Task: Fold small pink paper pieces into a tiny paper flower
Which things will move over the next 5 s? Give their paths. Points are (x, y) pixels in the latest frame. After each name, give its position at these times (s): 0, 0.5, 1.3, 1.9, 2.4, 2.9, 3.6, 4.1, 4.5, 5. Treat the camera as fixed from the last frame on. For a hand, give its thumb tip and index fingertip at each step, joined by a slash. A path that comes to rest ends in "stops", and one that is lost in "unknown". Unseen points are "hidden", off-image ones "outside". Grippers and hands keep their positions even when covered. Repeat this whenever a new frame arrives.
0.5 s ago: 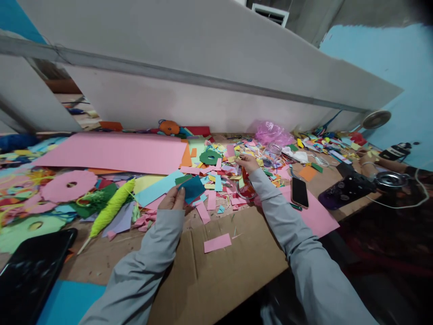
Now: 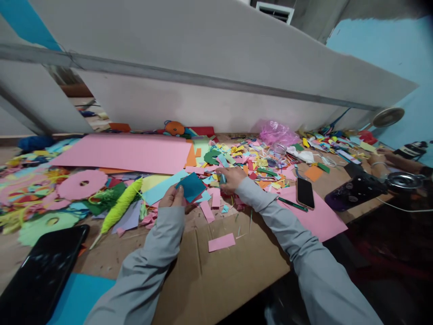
teal and green paper squares: (192, 187) (189, 186) (181, 183) (172, 182) (171, 181) (171, 181) (179, 185) (187, 186) stops
dark green scalloped paper ring: (214, 157) (214, 157) (214, 157) (214, 157) (214, 157) (214, 157) (212, 158) (206, 171) (206, 172) (176, 139)
left hand: (184, 185)/(185, 182) (183, 184)/(184, 184) (172, 183)/(174, 186) (164, 180)/(164, 193) (162, 181)/(163, 195) (162, 181)/(163, 192) (172, 184)/(172, 191) (178, 184)/(180, 185) (178, 185)/(181, 186) (177, 185)/(176, 193)
right hand: (222, 184)/(217, 171) (235, 165)/(232, 161) (227, 172)/(222, 169) (215, 196)/(215, 191) (212, 197)/(213, 192) (224, 180)/(221, 176) (214, 166)/(214, 160) (211, 161)/(210, 156) (208, 171)/(204, 159) (180, 133)/(185, 132)

